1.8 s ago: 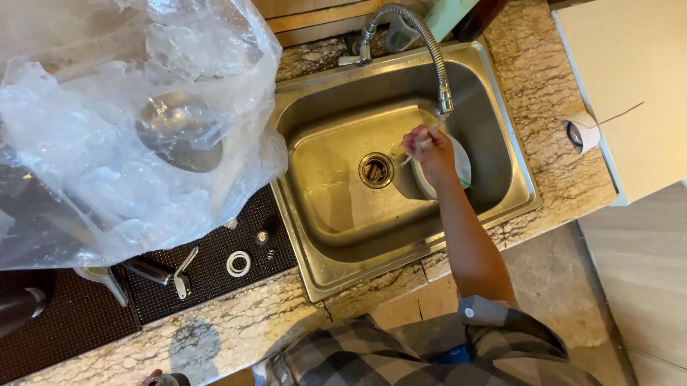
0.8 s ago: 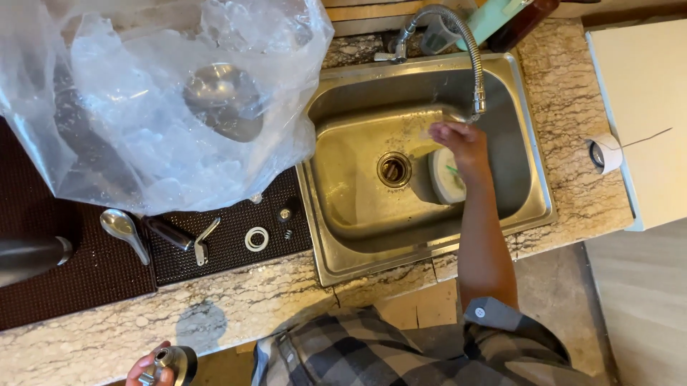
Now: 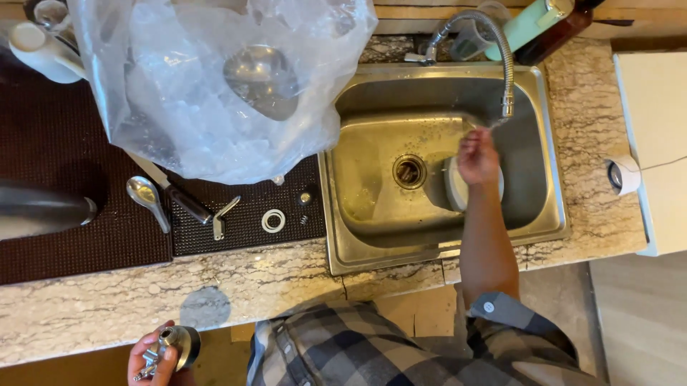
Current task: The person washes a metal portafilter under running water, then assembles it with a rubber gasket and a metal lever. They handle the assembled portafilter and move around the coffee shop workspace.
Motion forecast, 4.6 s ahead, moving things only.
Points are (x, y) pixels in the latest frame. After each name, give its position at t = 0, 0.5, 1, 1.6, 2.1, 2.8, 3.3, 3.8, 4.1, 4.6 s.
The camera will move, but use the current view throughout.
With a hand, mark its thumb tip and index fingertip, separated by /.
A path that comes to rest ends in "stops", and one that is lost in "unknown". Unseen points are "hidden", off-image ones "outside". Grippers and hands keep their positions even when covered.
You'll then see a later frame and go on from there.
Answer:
round metal dispenser head with black band: (174, 350) (179, 341) (177, 342) (177, 346) (171, 362) (174, 369) outside outside outside outside
small metal spring: (304, 220) (304, 220) (304, 220) (304, 220) (304, 220) (304, 220) (304, 220) (305, 216) (252, 296) outside
left hand: (173, 346)/(159, 337) (175, 342)/(163, 332) (170, 344)/(157, 331) (173, 349)/(159, 332) (178, 355)/(158, 347) (158, 366)/(160, 340) outside/(142, 364) outside outside outside
right hand: (465, 134)/(464, 132) (457, 145)/(458, 141) (465, 137)/(466, 134) (414, 166)/(411, 168) (459, 40)/(459, 34) (390, 186)/(389, 185) (351, 211)/(343, 203) (297, 223)/(302, 214) (183, 377)/(180, 354) outside

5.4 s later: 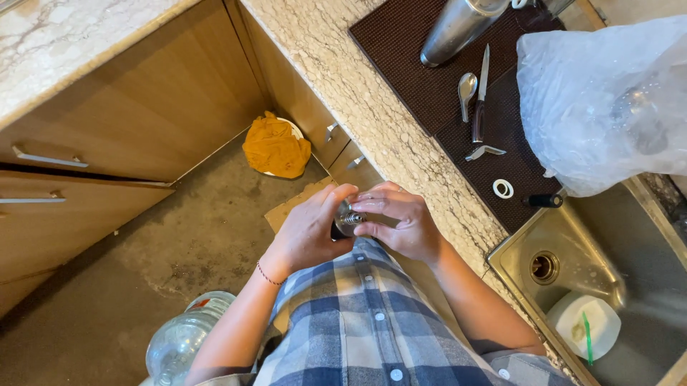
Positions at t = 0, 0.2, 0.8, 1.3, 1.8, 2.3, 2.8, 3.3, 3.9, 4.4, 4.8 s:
round metal dispenser head with black band: (346, 220) (346, 222) (321, 221) (336, 210) (333, 213) (313, 197) (323, 188) (341, 192) (351, 203) (350, 199) (340, 205)
white rubber gasket ring: (502, 189) (502, 189) (502, 189) (502, 189) (502, 189) (501, 188) (471, 186) (377, 204) (350, 203) hidden hidden
small metal spring: (355, 219) (354, 221) (321, 208) (321, 197) (313, 192) hidden hidden hidden hidden hidden (335, 183)
left hand: (352, 242)/(356, 191) (353, 242)/(355, 190) (341, 244)/(314, 191) (333, 229)/(316, 190) (325, 218)/(312, 186) (290, 172)/(315, 181) (302, 164)/(326, 175) (324, 167)/(348, 181) (336, 178)/(336, 192) (340, 189)/(337, 178) (335, 214)/(334, 176)
right hand: (350, 230)/(350, 211) (354, 230)/(352, 215) (410, 195)/(403, 189) (483, 212)/(476, 221) (515, 204)/(512, 212) (503, 198)/(503, 193) (463, 196)/(474, 191) (378, 220)/(386, 204) (344, 211)/(359, 183) (351, 202)/(364, 196) (356, 233)/(354, 203)

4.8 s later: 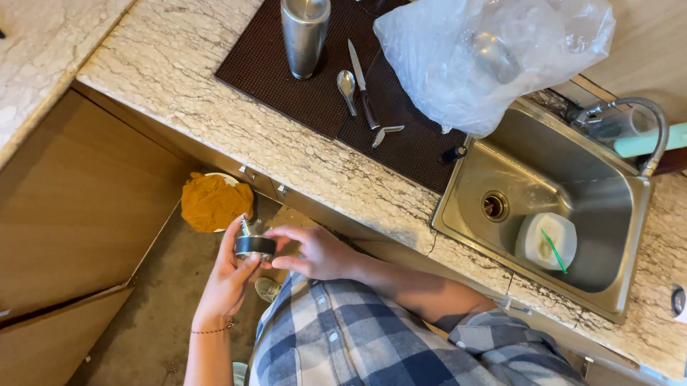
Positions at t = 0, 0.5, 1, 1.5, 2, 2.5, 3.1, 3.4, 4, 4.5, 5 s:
round metal dispenser head with black band: (254, 246) (250, 274) (256, 284) (245, 295) (230, 301) (221, 296) (238, 291) (239, 272) (247, 258) (295, 226) (282, 231)
bent metal lever: (384, 132) (384, 132) (379, 139) (325, 210) (292, 246) (265, 232) (271, 227) (277, 231) (272, 219) (323, 209) (292, 202)
small metal spring: (245, 226) (250, 246) (260, 259) (250, 270) (241, 274) (235, 271) (255, 266) (259, 252) (265, 242) (307, 214) (257, 243)
left hand: (255, 255)/(243, 220) (248, 289)/(254, 236) (253, 288)/(262, 247) (244, 299)/(251, 258) (230, 299)/(245, 264) (215, 296)/(228, 266) (203, 301)/(246, 264) (204, 292)/(249, 247) (229, 258)/(254, 236) (283, 210)/(298, 211) (271, 215)/(279, 205)
right hand: (274, 266)/(265, 239) (382, 161)/(379, 162) (379, 143)/(377, 137) (308, 197)/(306, 199) (273, 231)/(274, 233) (288, 240)/(277, 227) (287, 246)/(275, 229) (291, 245)/(278, 238) (290, 235)/(279, 224) (337, 224)/(327, 214) (304, 216)/(297, 200)

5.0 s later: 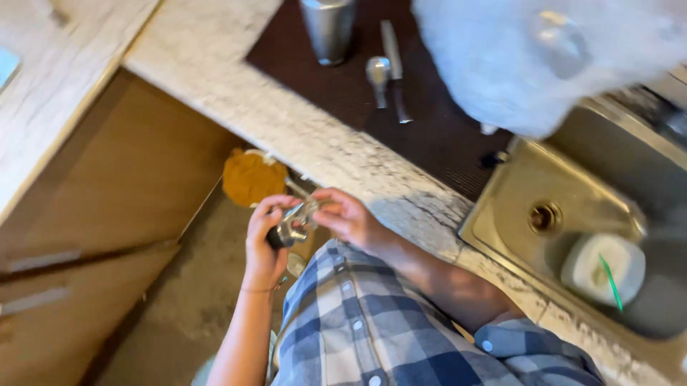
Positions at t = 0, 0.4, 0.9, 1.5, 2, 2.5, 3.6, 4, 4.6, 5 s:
round metal dispenser head with black band: (288, 231) (213, 290) outside outside outside outside outside outside outside outside
bent metal lever: (306, 198) (213, 249) (62, 341) outside outside outside outside outside outside outside
small metal spring: (263, 240) (211, 265) hidden hidden hidden hidden hidden hidden hidden hidden
left hand: (278, 214)/(289, 203) (199, 275)/(208, 261) (51, 377)/(65, 360) outside outside outside outside outside outside outside
right hand: (313, 217)/(310, 199) (229, 262)/(219, 243) (82, 351)/(73, 334) outside outside outside outside outside outside outside

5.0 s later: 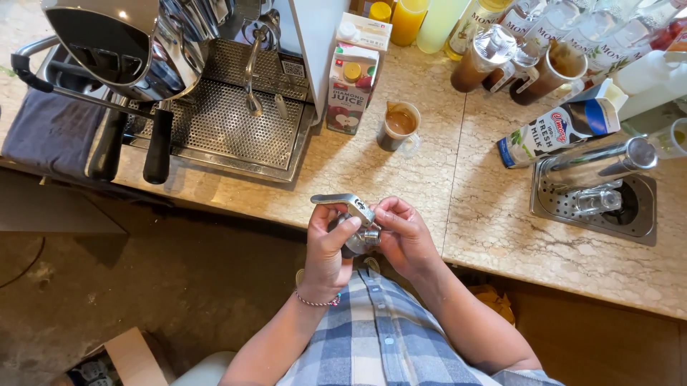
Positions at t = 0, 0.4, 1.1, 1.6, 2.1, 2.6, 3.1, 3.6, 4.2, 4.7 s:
round metal dispenser head with black band: (357, 237) (351, 235) (347, 235) (354, 239) (353, 238) (354, 236) (359, 241) (364, 243) (366, 254) (370, 256)
bent metal lever: (343, 200) (344, 200) (341, 199) (350, 203) (353, 203) (353, 202) (362, 208) (368, 212) (367, 221) (371, 225)
left hand: (364, 220)/(347, 213) (365, 221)/(344, 214) (362, 214)/(331, 192) (368, 227)/(334, 179) (367, 227)/(332, 178) (368, 228)/(331, 176) (376, 236)/(342, 178) (373, 239)/(356, 187) (376, 243)/(364, 203) (389, 251)/(369, 203)
right hand: (375, 211)/(381, 210) (369, 227)/(370, 208) (364, 227)/(355, 198) (372, 235)/(363, 200) (373, 235)/(365, 201) (375, 239)/(367, 221) (378, 244)/(373, 232) (382, 252)/(378, 214) (386, 256)/(380, 224) (390, 261)/(386, 229)

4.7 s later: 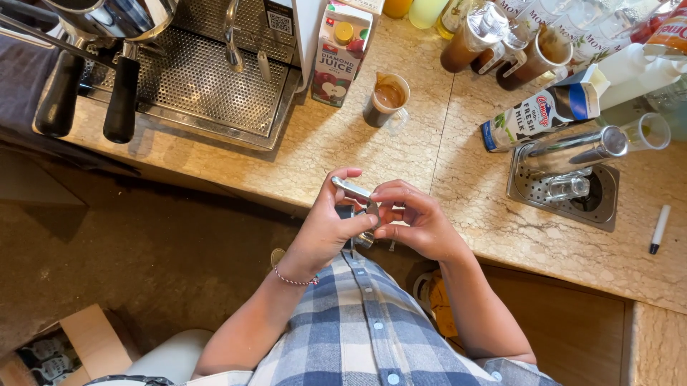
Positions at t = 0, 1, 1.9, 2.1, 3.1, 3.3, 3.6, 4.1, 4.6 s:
round metal dispenser head with black band: (355, 225) (352, 213) (365, 265) (370, 249) (384, 231) (391, 228) (400, 216) (392, 227) (384, 230)
bent metal lever: (359, 194) (358, 188) (381, 240) (391, 237) (367, 247) (376, 245) (398, 220) (382, 215) (375, 212)
left hand: (375, 221)/(357, 172) (368, 217)/(356, 171) (378, 246)/(405, 205) (364, 215)/(382, 213) (386, 201)/(382, 203) (389, 192)/(379, 200) (394, 213)/(401, 194) (376, 210)/(386, 207) (377, 224)/(377, 207)
right hand: (376, 232)/(373, 198) (368, 225)/(367, 210) (389, 262)/(371, 247) (391, 248)/(379, 230) (392, 251)/(392, 197) (391, 244)/(385, 204) (402, 232)/(399, 209) (390, 222)/(393, 203) (384, 220)/(387, 204)

